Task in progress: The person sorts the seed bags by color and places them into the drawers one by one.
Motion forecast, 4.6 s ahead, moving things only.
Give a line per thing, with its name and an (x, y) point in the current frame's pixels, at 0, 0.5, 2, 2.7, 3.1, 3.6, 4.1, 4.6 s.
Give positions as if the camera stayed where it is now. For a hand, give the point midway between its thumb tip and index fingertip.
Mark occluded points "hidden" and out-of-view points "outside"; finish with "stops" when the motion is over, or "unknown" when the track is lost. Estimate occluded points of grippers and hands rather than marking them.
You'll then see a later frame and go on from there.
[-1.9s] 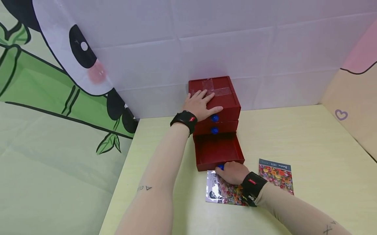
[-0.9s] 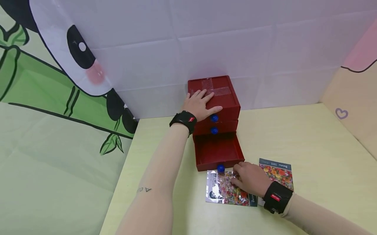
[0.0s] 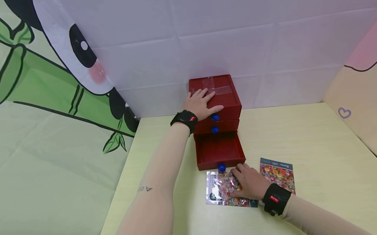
colorful flower seed packet: (232, 189) (233, 188) (231, 174) (228, 150) (221, 141) (218, 138) (218, 142) (218, 146)
right hand: (225, 183) (224, 182) (225, 159) (225, 137) (221, 131) (216, 129) (215, 132) (214, 135)

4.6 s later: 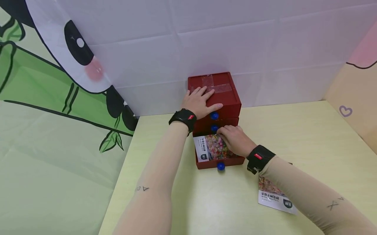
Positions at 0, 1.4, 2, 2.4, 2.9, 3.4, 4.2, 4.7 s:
right hand: (212, 136) (213, 141) (214, 139) (214, 141) (214, 145) (216, 144) (252, 154) (262, 174)

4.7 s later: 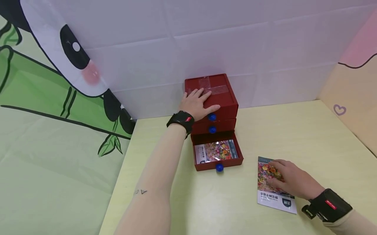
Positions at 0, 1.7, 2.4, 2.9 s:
colorful flower seed packet: (276, 183) (263, 155) (261, 149) (260, 147)
right hand: (261, 172) (250, 155) (249, 147) (250, 148)

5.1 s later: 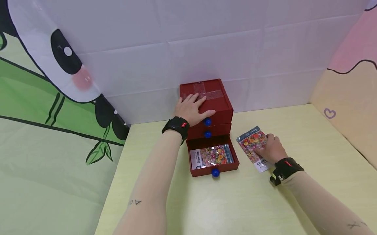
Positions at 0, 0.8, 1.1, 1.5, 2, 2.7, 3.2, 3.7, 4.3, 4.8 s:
colorful flower seed packet: (257, 148) (259, 143) (258, 142) (249, 142) (236, 144) (214, 147) (211, 151) (211, 153) stops
right hand: (255, 143) (257, 136) (256, 136) (245, 137) (229, 140) (207, 143) (201, 146) (200, 149) (200, 152) (200, 153)

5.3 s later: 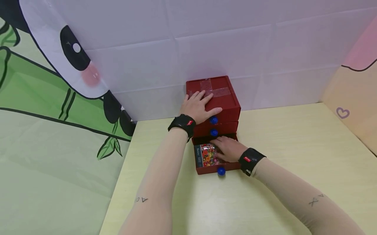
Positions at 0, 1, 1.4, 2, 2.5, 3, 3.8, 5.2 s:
red drawer with blue knob: (219, 156) (219, 156) (219, 156) (219, 156) (219, 156) (218, 156) (216, 149) (213, 143)
right hand: (207, 149) (207, 150) (209, 151) (219, 164) (224, 165) (223, 164) (219, 155) (218, 142)

